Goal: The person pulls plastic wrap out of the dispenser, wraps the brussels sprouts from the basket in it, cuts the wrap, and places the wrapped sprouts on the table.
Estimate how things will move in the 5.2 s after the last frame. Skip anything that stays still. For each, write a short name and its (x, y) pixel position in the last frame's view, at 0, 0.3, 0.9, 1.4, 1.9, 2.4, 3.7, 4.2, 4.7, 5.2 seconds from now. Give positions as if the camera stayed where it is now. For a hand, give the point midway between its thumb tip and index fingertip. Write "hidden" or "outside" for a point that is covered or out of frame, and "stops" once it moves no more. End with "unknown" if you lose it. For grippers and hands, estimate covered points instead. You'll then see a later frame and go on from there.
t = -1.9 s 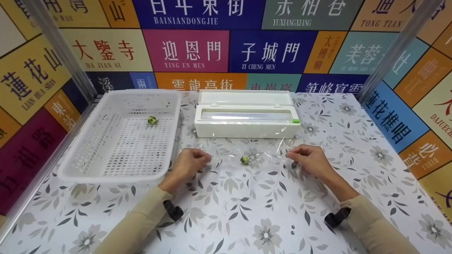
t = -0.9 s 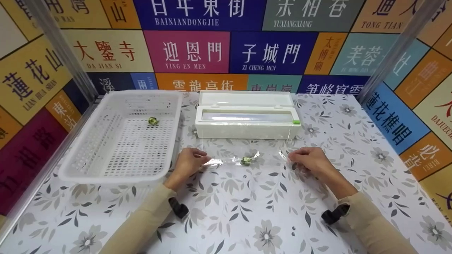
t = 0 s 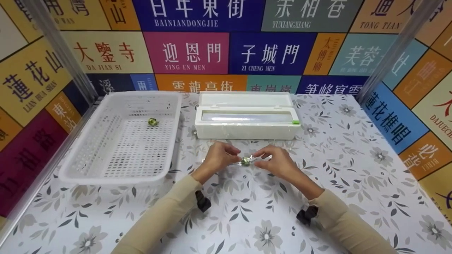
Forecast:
green brussels sprout: (245, 162) (245, 162) (244, 161) (245, 160) (245, 156) (245, 154) (245, 150) (244, 149) (244, 147) (244, 144)
clear plastic wrap sheet: (246, 151) (246, 152) (246, 149) (244, 147) (244, 144) (247, 143) (248, 142) stops
left hand: (244, 152) (245, 155) (246, 156) (246, 156) (248, 152) (247, 150) (247, 146) (246, 144) stops
right hand: (258, 157) (253, 157) (250, 156) (250, 156) (251, 150) (251, 152) (253, 141) (250, 146) (251, 145) (250, 142)

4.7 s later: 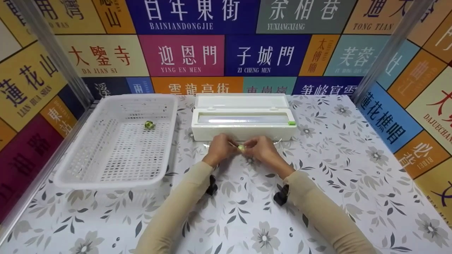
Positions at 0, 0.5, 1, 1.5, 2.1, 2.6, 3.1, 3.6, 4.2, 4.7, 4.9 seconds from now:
clear plastic wrap sheet: (242, 143) (242, 141) (243, 141) (252, 147) stops
left hand: (243, 146) (241, 143) (242, 142) (243, 133) (259, 115) (279, 112) (287, 115) (293, 118) (292, 118) (290, 120) (287, 122)
right hand: (247, 147) (247, 144) (250, 142) (259, 131) (290, 116) (293, 119) stops

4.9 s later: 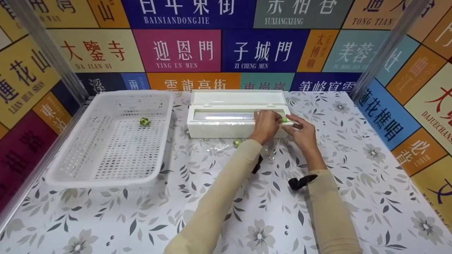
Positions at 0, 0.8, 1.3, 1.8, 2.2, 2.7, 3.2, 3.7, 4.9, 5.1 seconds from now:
green slide cutter tab: (285, 120) (273, 120) (269, 120) (266, 120) (250, 120) (245, 120) (220, 120) (218, 121) (193, 121) (193, 121)
left hand: (284, 119) (278, 116) (274, 116) (270, 116) (255, 115) (249, 116) (225, 116) (218, 111) (186, 119) (192, 126)

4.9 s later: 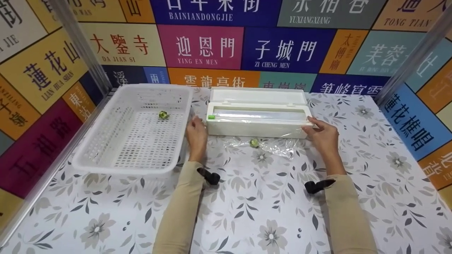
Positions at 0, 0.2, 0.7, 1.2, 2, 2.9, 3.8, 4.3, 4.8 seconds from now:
left hand: (204, 115) (209, 122) (221, 125) (224, 129) (224, 123) (220, 133) (219, 148) (244, 139) (256, 143)
right hand: (309, 119) (311, 118) (306, 126) (304, 127) (306, 123) (307, 134) (307, 141) (282, 137) (266, 145)

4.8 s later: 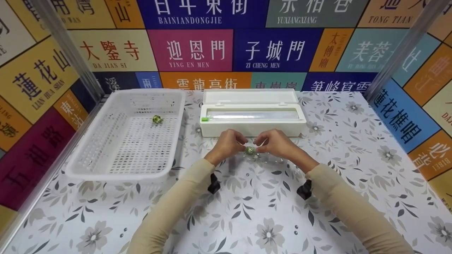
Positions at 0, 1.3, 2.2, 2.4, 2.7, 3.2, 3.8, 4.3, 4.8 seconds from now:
clear plastic wrap sheet: (254, 153) (252, 150) (253, 151) (253, 150) (255, 150) (252, 153) (252, 154) (249, 150) (250, 140)
right hand: (260, 145) (255, 144) (255, 147) (255, 145) (256, 141) (254, 149) (259, 149) (256, 153) (252, 147)

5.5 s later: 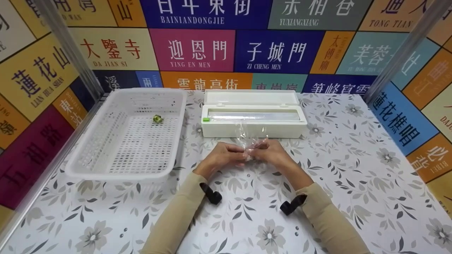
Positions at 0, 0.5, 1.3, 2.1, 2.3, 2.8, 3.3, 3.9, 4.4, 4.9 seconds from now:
clear plastic wrap sheet: (250, 144) (251, 147) (250, 160) (250, 162) (250, 163) (250, 166) (251, 164) (248, 163) stops
right hand: (254, 148) (257, 148) (254, 151) (254, 156) (255, 155) (253, 154) (252, 156) (252, 161) (255, 154) (257, 154)

